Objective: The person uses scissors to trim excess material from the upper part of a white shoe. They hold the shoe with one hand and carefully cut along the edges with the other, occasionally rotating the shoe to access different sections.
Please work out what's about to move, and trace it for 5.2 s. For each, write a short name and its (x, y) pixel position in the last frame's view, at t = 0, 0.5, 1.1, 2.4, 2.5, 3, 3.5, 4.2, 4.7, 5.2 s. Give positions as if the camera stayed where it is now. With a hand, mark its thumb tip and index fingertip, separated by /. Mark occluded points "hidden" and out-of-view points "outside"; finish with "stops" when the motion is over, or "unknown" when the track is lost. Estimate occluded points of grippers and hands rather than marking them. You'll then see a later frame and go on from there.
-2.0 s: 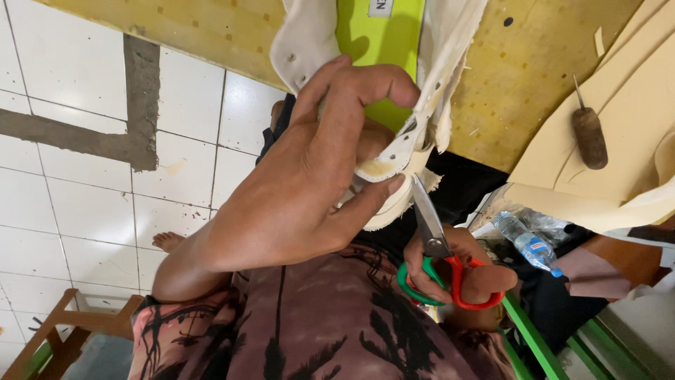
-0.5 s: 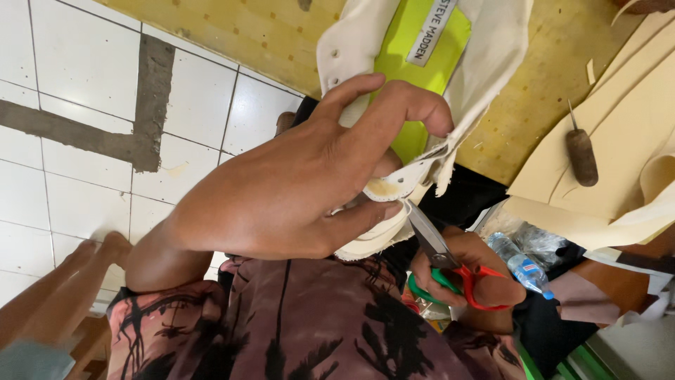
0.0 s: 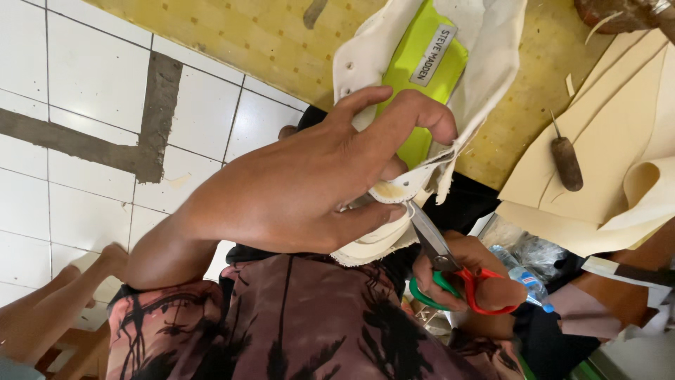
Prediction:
white shoe with lime green insole: (417, 111) (425, 123) (433, 122) (508, 59) (478, 50) (473, 44) (540, 50) hidden outside (522, 7)
scissors with red and green handles: (447, 264) (451, 261) (516, 233) (544, 220) (534, 194) (526, 180) (570, 229) outside outside outside
left hand: (388, 209)/(442, 151) (403, 216)/(448, 158) (445, 226)/(439, 149) (487, 140)/(505, 102) (484, 160)/(492, 97) (453, 188)/(448, 113) (552, 275)/(556, 183) unknown
right hand: (526, 295)/(432, 303) (533, 303)/(429, 293) (489, 276)/(493, 213) (508, 267)/(492, 207) (460, 237)/(503, 178) (468, 192)/(501, 154) (518, 267)/(532, 191) (619, 296)/outside (662, 346)/outside outside

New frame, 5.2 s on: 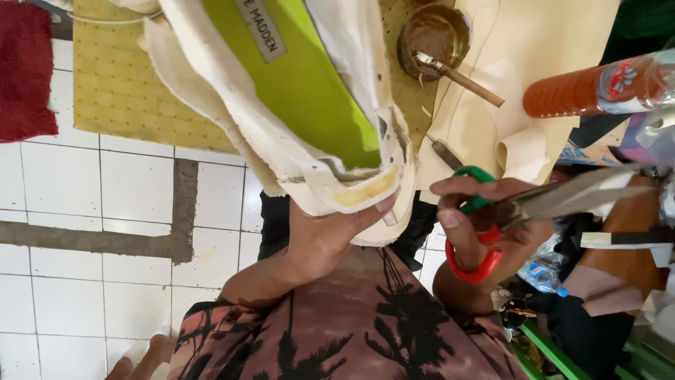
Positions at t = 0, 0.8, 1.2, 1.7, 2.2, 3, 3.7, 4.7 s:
white shoe with lime green insole: (311, 106) (309, 116) (281, 107) (280, 111) (282, 113) (292, 117) (325, 118) (315, 118)
scissors with red and green handles: (508, 211) (496, 165) (444, 222) (444, 224) (446, 226) (449, 229) (457, 235) (459, 244)
left hand: (392, 214)/(376, 163) (377, 209)/(365, 171) (371, 220)/(360, 191) (377, 232)/(367, 200) (383, 230)/(373, 204) (392, 238)/(384, 204) (397, 231)/(394, 200) (401, 250)/(399, 228)
right hand: (440, 216)/(480, 190) (430, 181)/(480, 153) (405, 263)/(434, 207) (410, 251)/(444, 201) (409, 246)/(451, 199) (416, 246)/(455, 202) (426, 243)/(466, 205) (418, 266)/(461, 214)

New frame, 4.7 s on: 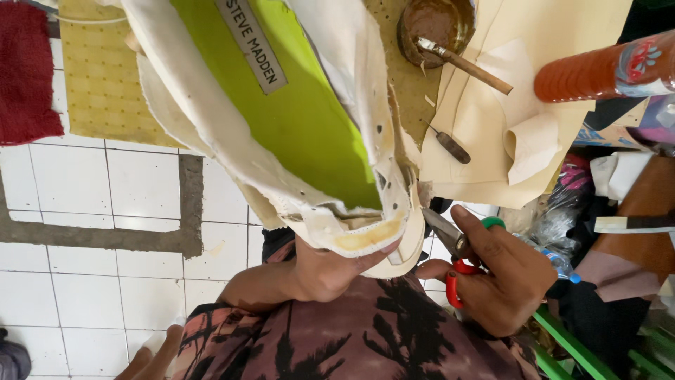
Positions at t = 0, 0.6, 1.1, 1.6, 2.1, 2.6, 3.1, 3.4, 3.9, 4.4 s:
white shoe with lime green insole: (306, 121) (328, 124) (338, 129) (339, 124) (329, 124) (339, 131) (361, 131) (367, 130) (373, 129) (389, 100)
scissors with red and green handles: (461, 246) (464, 249) (467, 248) (470, 248) (473, 249) (473, 252) (485, 251) (490, 249) (491, 246) (464, 185)
left hand: (399, 256)/(396, 234) (398, 264)/(397, 230) (393, 268)/(398, 237) (398, 255)/(396, 230) (395, 258)/(392, 234) (399, 268)/(395, 236) (404, 269)/(405, 237) (402, 270)/(406, 232) (401, 271)/(407, 231) (398, 180)/(406, 157)
right hand: (418, 268)/(462, 215) (428, 267)/(468, 218) (429, 266)/(472, 220) (435, 268)/(476, 221) (435, 254)/(487, 223) (437, 255)/(489, 225) (444, 252)/(499, 225) (449, 252)/(503, 220) (461, 250)/(505, 218) (413, 239)/(449, 178)

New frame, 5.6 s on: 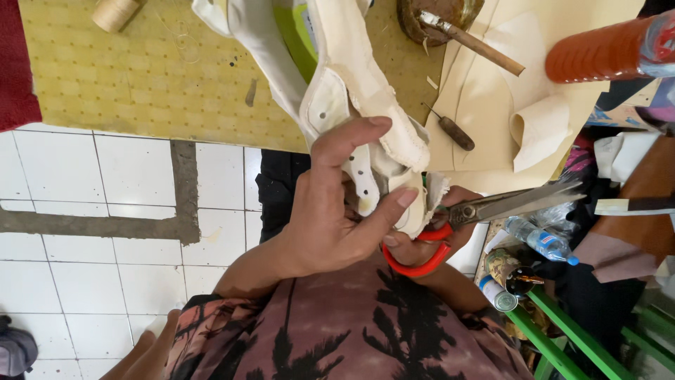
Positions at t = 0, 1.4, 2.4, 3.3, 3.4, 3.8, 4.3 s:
white shoe with lime green insole: (343, 100) (376, 145) (323, 122) (316, 118) (316, 118) (326, 129) (339, 130)
scissors with red and green handles: (461, 214) (532, 184) (485, 250) (500, 250) (501, 249) (501, 250) (515, 260)
left hand: (407, 196)/(379, 136) (419, 242)/(431, 143) (403, 225)/(372, 168) (414, 212)/(401, 179) (419, 213)/(403, 179) (422, 224)/(389, 169) (410, 219)/(401, 188)
right hand: (399, 233)/(440, 208) (437, 222)/(482, 186) (443, 280)/(496, 236) (463, 261)/(513, 217) (463, 260)/(517, 218) (481, 275)/(520, 223) (477, 279)/(523, 235)

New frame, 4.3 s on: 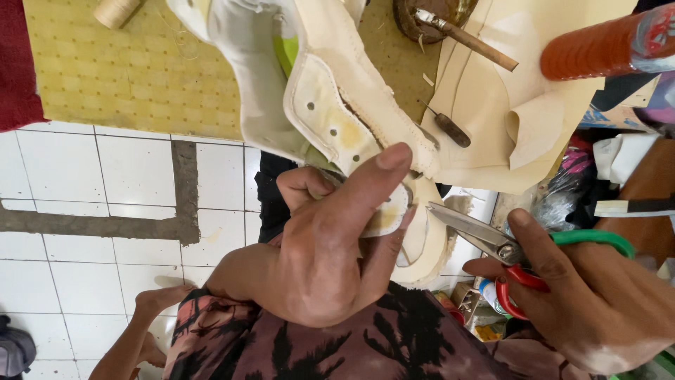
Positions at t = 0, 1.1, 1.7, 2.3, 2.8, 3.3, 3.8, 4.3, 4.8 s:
white shoe with lime green insole: (332, 121) (331, 129) (355, 139) (368, 143) (382, 155) (352, 136) (371, 145) (372, 151) (376, 159)
scissors with red and green handles: (508, 252) (508, 252) (517, 255) (519, 261) (520, 267) (512, 257) (507, 260) stops
left hand: (403, 210)/(391, 176) (386, 224)/(406, 183) (406, 230)/(425, 183) (376, 223)/(431, 190) (401, 238)/(424, 197) (394, 221)/(431, 205) (419, 248)/(425, 211) (402, 244)/(424, 207) (398, 245)/(426, 212)
right hand: (471, 272)/(516, 228) (480, 263)/(523, 222) (509, 284)/(533, 230) (517, 285)/(538, 238) (519, 292)/(531, 243) (475, 266)/(528, 227) (492, 282)/(523, 232) (487, 280)/(522, 233) (501, 273)/(521, 237)

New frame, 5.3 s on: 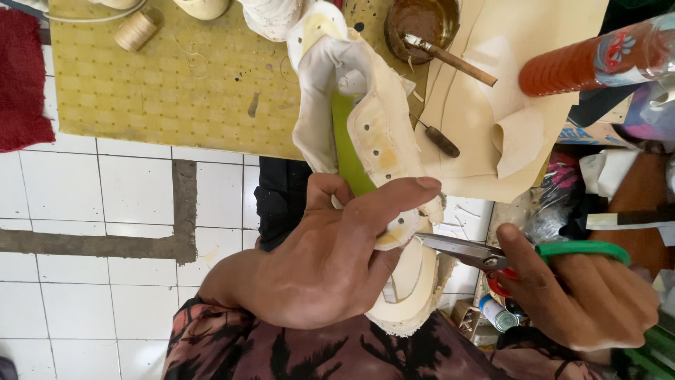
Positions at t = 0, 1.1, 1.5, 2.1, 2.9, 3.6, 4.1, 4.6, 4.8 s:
white shoe with lime green insole: (371, 164) (325, 123) (325, 126) (320, 115) stops
scissors with red and green handles: (494, 261) (447, 215) (447, 212) (423, 136) (417, 129) (418, 123) (420, 124) (426, 120) (425, 121)
left hand: (388, 241)/(415, 197) (374, 190)/(331, 127) (380, 185)/(338, 113) (371, 148)/(344, 89) (379, 147)/(352, 88) (378, 146)/(358, 88) (382, 149)/(366, 93) (383, 152)/(379, 80) (381, 152)/(374, 90)
right hand: (506, 280)/(507, 235) (408, 244)/(444, 202) (409, 234)/(443, 198) (393, 151)/(407, 134) (391, 151)/(411, 122) (391, 152)/(413, 121) (391, 152)/(414, 120) (395, 153)/(420, 114) (395, 152)/(419, 114)

